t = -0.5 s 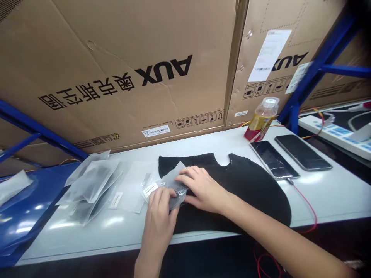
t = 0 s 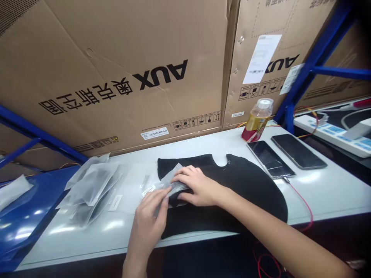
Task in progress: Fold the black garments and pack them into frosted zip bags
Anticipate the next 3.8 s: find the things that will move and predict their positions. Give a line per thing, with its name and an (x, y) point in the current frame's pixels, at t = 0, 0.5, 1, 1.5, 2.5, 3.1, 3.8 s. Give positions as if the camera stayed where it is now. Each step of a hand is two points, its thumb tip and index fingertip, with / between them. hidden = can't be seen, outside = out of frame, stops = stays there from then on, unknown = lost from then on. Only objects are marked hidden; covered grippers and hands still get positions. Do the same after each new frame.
frosted zip bag with black garment inside: (168, 188) (167, 189) (169, 191) (175, 189) (176, 195) (182, 194) (177, 195)
left hand: (168, 199)/(174, 189) (165, 214)/(168, 221) (171, 217)/(178, 199) (169, 217)/(178, 214) (162, 221)/(174, 216) (185, 209)/(193, 197) (180, 210)/(186, 212)
right hand: (179, 197)/(171, 184) (178, 199)/(172, 183) (192, 197)/(178, 193) (179, 218)/(179, 216) (196, 200)/(194, 200) (199, 208)/(196, 207) (199, 202)/(195, 202)

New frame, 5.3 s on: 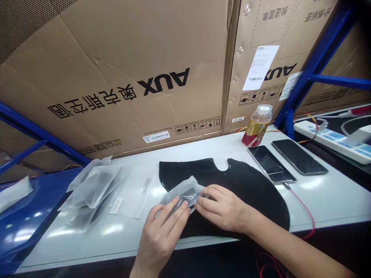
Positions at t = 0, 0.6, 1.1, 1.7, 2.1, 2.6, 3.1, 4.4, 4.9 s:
frosted zip bag with black garment inside: (181, 198) (181, 199) (103, 177) (88, 181) (86, 184) stops
black balaclava garment: (225, 199) (225, 199) (225, 199) (225, 199) (219, 199) (218, 200) (216, 202) (220, 208) (214, 197)
left hand: (182, 216)/(192, 213) (188, 221)/(199, 206) (98, 191)/(100, 174) (133, 186)/(131, 171) (204, 211)/(205, 188) (203, 215)/(203, 191) (201, 215)/(204, 193) (179, 243)/(190, 237) (194, 205)/(205, 193)
right hand: (200, 208)/(197, 209) (207, 213)/(194, 199) (222, 207)/(210, 191) (225, 204)/(214, 190) (223, 202)/(216, 183) (237, 166)/(235, 159) (249, 200)/(240, 195) (281, 235)/(267, 226) (255, 193)/(251, 182)

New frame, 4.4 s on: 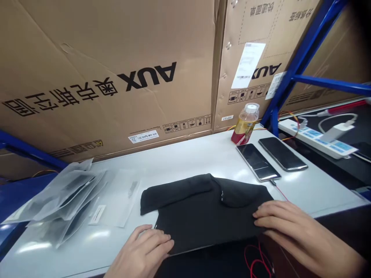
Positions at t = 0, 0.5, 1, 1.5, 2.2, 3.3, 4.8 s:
black balaclava garment: (209, 212) (203, 200) (205, 198) (207, 198) (199, 196) (195, 199) (209, 199)
empty frosted zip bag: (115, 199) (115, 199) (115, 199) (115, 199) (115, 199) (115, 199) (157, 202)
left hand: (166, 254)/(177, 246) (182, 210)/(194, 196) (188, 207)/(185, 210) (196, 202)/(205, 190) (192, 226)/(201, 212) (184, 206)/(186, 187) (165, 208)/(168, 194)
right hand: (268, 235)/(255, 226) (243, 193)/(240, 182) (253, 193)/(254, 190) (252, 196)/(257, 185) (218, 214)/(206, 201) (207, 200)/(195, 184) (222, 209)/(210, 187)

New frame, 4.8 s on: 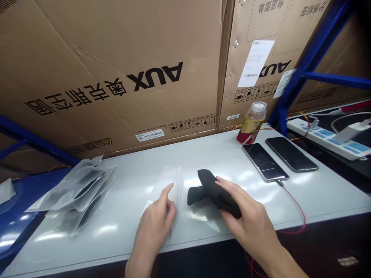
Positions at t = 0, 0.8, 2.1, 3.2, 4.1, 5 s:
black balaclava garment: (214, 195) (208, 197) (202, 193) (199, 188) (193, 189) (176, 201)
empty frosted zip bag: (163, 197) (170, 192) (169, 194) (166, 193) (163, 192) (152, 220)
left hand: (170, 203)/(174, 190) (177, 199)/(186, 192) (180, 194)/(181, 203) (177, 201)/(177, 202) (168, 198)/(169, 191) (164, 198)/(167, 180)
right hand: (227, 206)/(216, 183) (211, 216)/(198, 194) (191, 213)/(181, 190) (198, 202)/(187, 185) (178, 202)/(177, 190) (165, 232)/(160, 222)

